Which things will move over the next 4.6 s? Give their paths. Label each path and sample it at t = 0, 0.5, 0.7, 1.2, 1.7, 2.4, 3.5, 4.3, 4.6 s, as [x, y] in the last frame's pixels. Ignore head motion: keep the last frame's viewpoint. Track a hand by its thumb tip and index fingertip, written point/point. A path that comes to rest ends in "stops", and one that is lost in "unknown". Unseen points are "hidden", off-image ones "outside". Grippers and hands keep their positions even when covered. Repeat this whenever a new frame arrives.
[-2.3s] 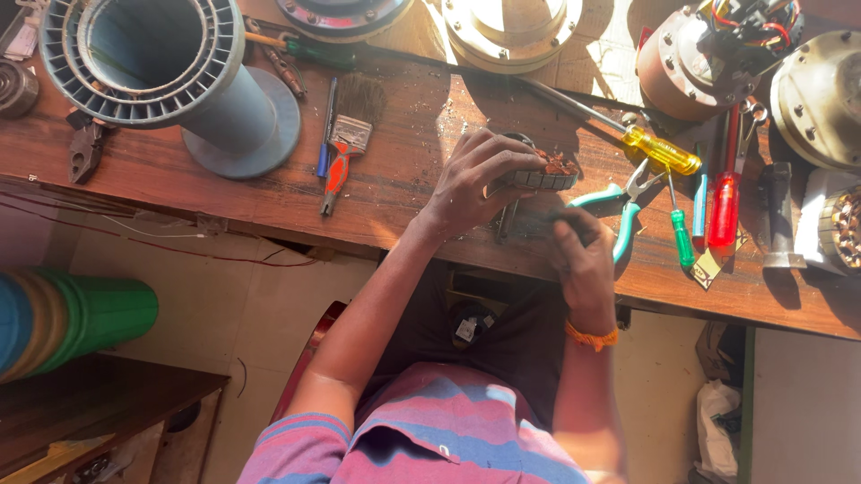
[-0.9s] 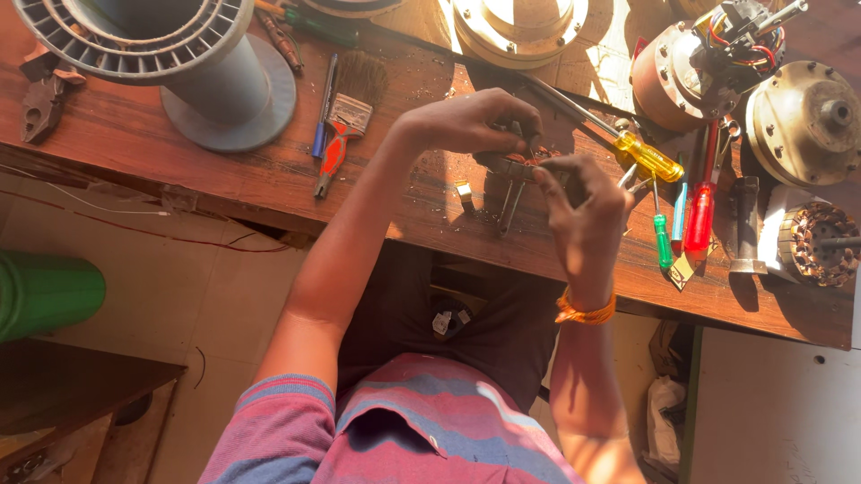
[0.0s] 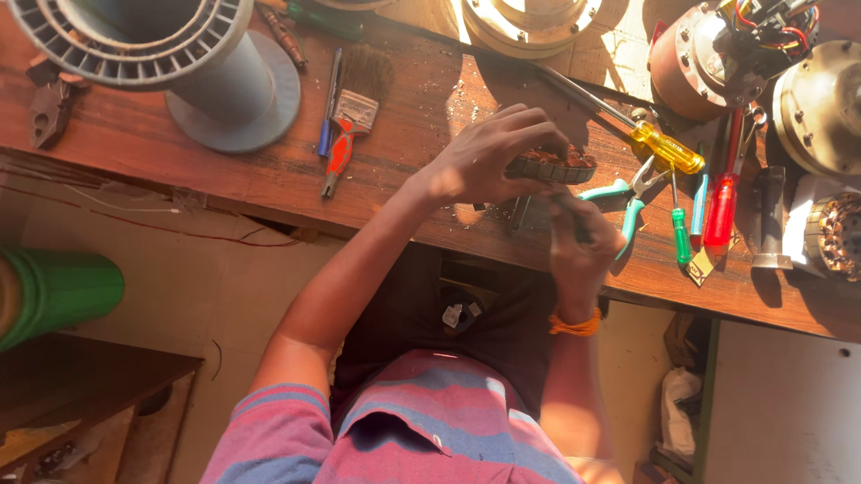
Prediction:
left hand: [549, 194]/[564, 154] [546, 188]/[552, 154] [547, 189]/[553, 153] [560, 156]/[549, 101] [533, 148]/[539, 144] [537, 200]/[556, 152] [548, 189]/[556, 159] [568, 151]/[568, 134] [539, 154]/[544, 151]
right hand: [556, 205]/[557, 200] [586, 160]/[593, 153] [581, 162]/[583, 156] [567, 126]/[572, 118] [552, 170]/[563, 164] [535, 201]/[537, 204] [583, 172]/[585, 167] [579, 129]/[592, 123] [549, 179]/[563, 168]

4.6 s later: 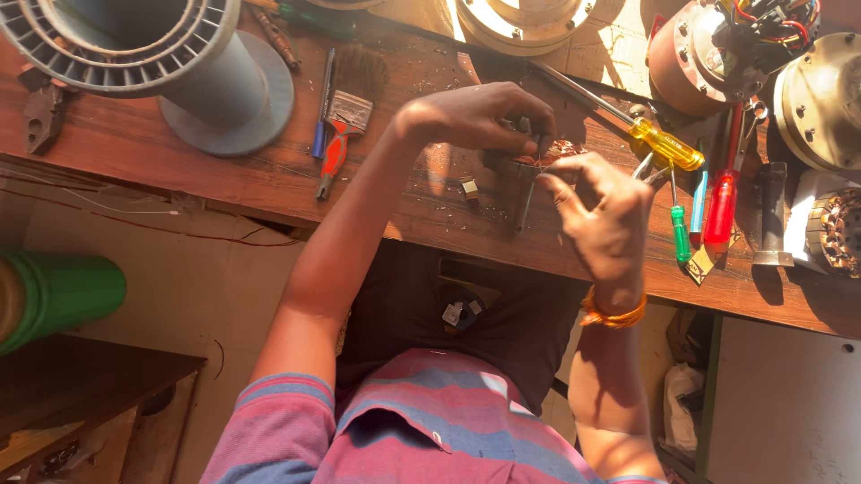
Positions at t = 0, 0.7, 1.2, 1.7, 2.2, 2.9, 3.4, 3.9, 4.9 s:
copper-wound motor stator with shaft: [534, 160] [545, 163] [539, 165] [547, 140] [550, 161] [552, 167] [553, 165] stops
small green-handled screwdriver: [678, 226] [678, 226] [678, 226] [697, 238] [567, 244] [552, 223] [550, 225] [548, 220] [557, 213]
left hand: [535, 152]/[540, 149] [539, 206]/[546, 152] [517, 204]/[541, 153] [544, 165]/[558, 111] [541, 186]/[553, 139] [547, 214]/[549, 159] [556, 215]/[554, 156] [553, 207]/[552, 159] [554, 207]/[547, 155]
right hand: [545, 177]/[558, 167] [546, 205]/[551, 205] [596, 230]/[615, 215] [678, 236]/[693, 211] [538, 224]/[565, 195] [542, 232]/[547, 208] [543, 231]/[546, 210] [539, 232]/[547, 206] [551, 227]/[549, 204]

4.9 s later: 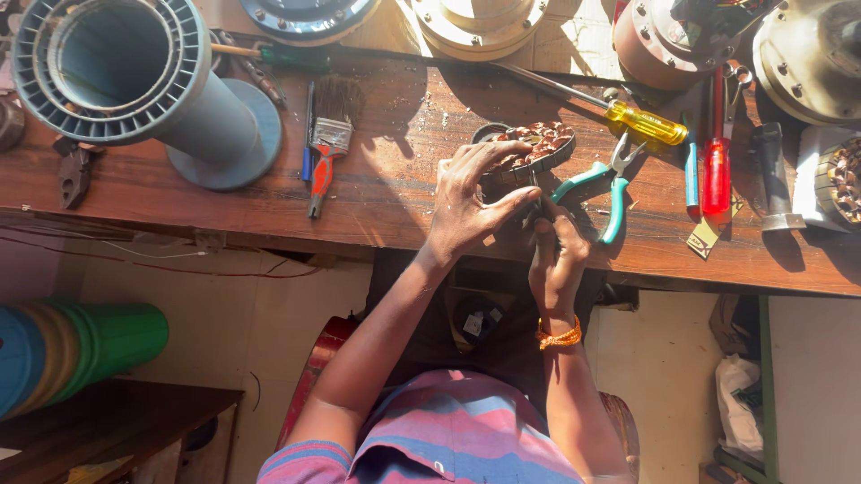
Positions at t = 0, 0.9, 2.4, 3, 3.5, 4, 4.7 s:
left hand: [539, 197]/[524, 148] [537, 193]/[532, 143] [542, 185]/[531, 146] [540, 182]/[527, 149] [534, 183]/[534, 142] [528, 190]/[528, 148] [509, 184]/[512, 143]

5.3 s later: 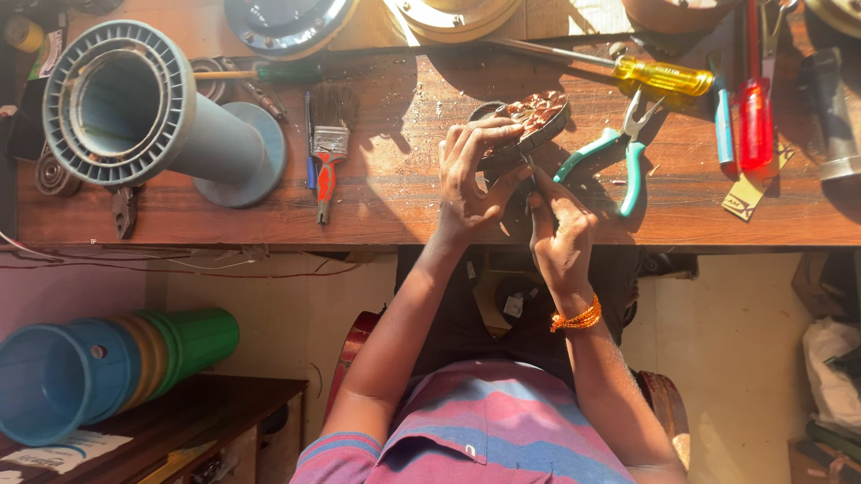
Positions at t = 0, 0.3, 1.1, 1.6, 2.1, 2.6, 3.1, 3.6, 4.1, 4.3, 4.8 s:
copper-wound motor stator with shaft: [525, 128] [521, 127] [493, 132] [483, 135] [478, 129] [483, 130] [488, 129] [494, 128] [496, 129] [493, 127] [482, 131]
small green-handled screwdriver: [534, 179] [536, 181] [667, 169] stops
left hand: [532, 169]/[518, 129] [519, 170]/[512, 134] [469, 179]/[464, 127] [464, 162]/[456, 129] [451, 151]/[457, 127] [453, 154]/[462, 126] [454, 158]/[469, 120] [459, 152]/[475, 118] [458, 154]/[480, 112] [444, 148]/[474, 103] [445, 169]/[464, 105]
right hand: [534, 193]/[534, 167] [538, 197]/[534, 167] [644, 170]/[678, 139] [634, 189]/[656, 171] [627, 185]/[653, 170] [622, 181]/[642, 174] [621, 182]/[644, 173] [650, 181]/[669, 164] [659, 182]/[668, 167] [660, 184]/[671, 170] [615, 189]/[630, 178]

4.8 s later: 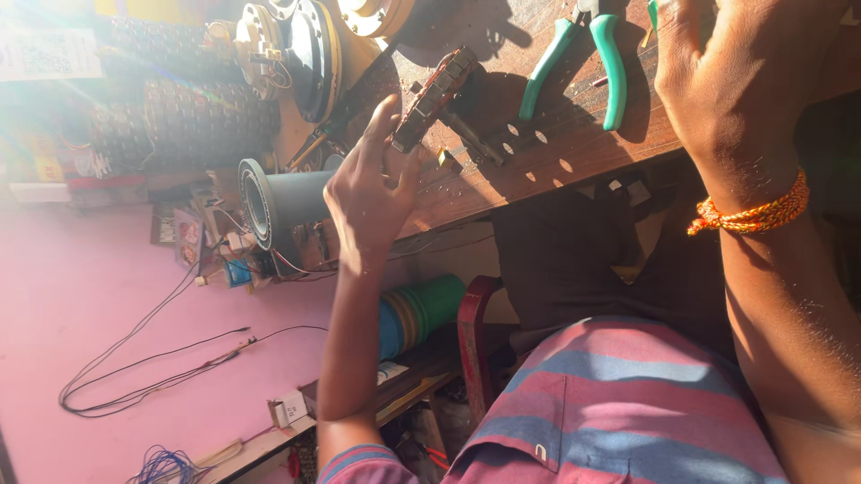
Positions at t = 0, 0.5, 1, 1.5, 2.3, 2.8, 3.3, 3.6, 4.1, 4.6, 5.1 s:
copper-wound motor stator with shaft: [435, 98] [435, 98] [435, 98] [427, 101] [422, 102] [427, 101] [443, 93] [415, 89] [419, 82] [414, 77] [405, 84]
left hand: [421, 151]/[390, 96] [418, 137]/[394, 112] [416, 148]/[393, 108] [411, 151]/[382, 115] [395, 154]/[378, 118] [390, 158]/[375, 130] [428, 157]/[401, 127] [420, 150]/[390, 101] [440, 131]/[417, 85] [434, 135]/[416, 89] [422, 141]/[403, 74]
right hand: [699, 35]/[725, 1] [700, 32]/outside [707, 36]/[716, 4] [730, 74]/[730, 40] [741, 72]/[739, 39] [765, 84]/[745, 62] unknown

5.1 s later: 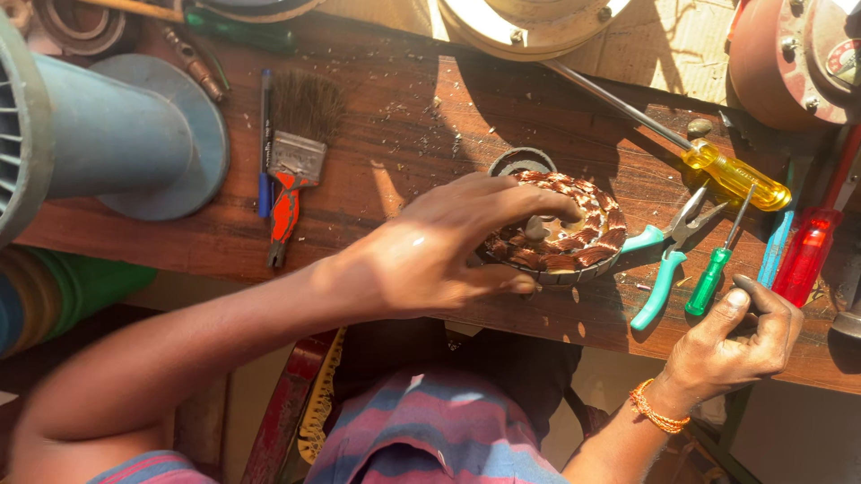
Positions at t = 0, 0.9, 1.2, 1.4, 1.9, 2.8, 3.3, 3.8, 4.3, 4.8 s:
small green-handled screwdriver: [714, 268] [714, 268] [714, 268] [714, 268] [714, 268] [750, 287] [628, 440] [651, 381] [641, 323] [628, 306]
left hand: [519, 288]/[556, 215] [530, 269]/[556, 242] [526, 258]/[543, 232] [525, 251]/[540, 225] [536, 245]/[557, 214] [502, 325]/[506, 295] [538, 384]/[562, 372] [523, 271]/[551, 236] [538, 250]/[551, 215] [537, 250]/[550, 214]
right hand: [737, 295]/[734, 286] [740, 300]/[738, 286] [576, 285]/[587, 281] [537, 264]/[550, 268] [542, 255]/[551, 259] [727, 299]/[761, 293] [565, 429]/[587, 400] [608, 343]/[636, 334] [608, 311]/[641, 293] [602, 295]/[624, 280]

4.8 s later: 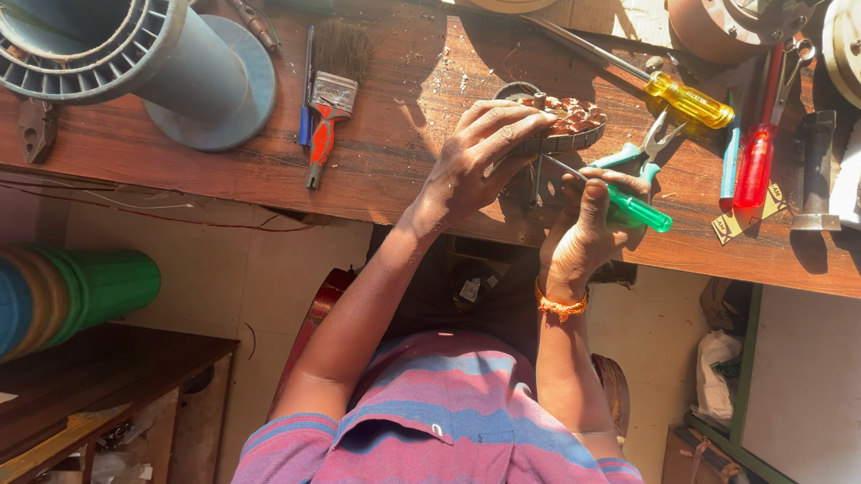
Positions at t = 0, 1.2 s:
small green-handled screwdriver: [616, 198] [642, 183]
right hand: [594, 183]/[611, 179] [588, 161]/[612, 166]

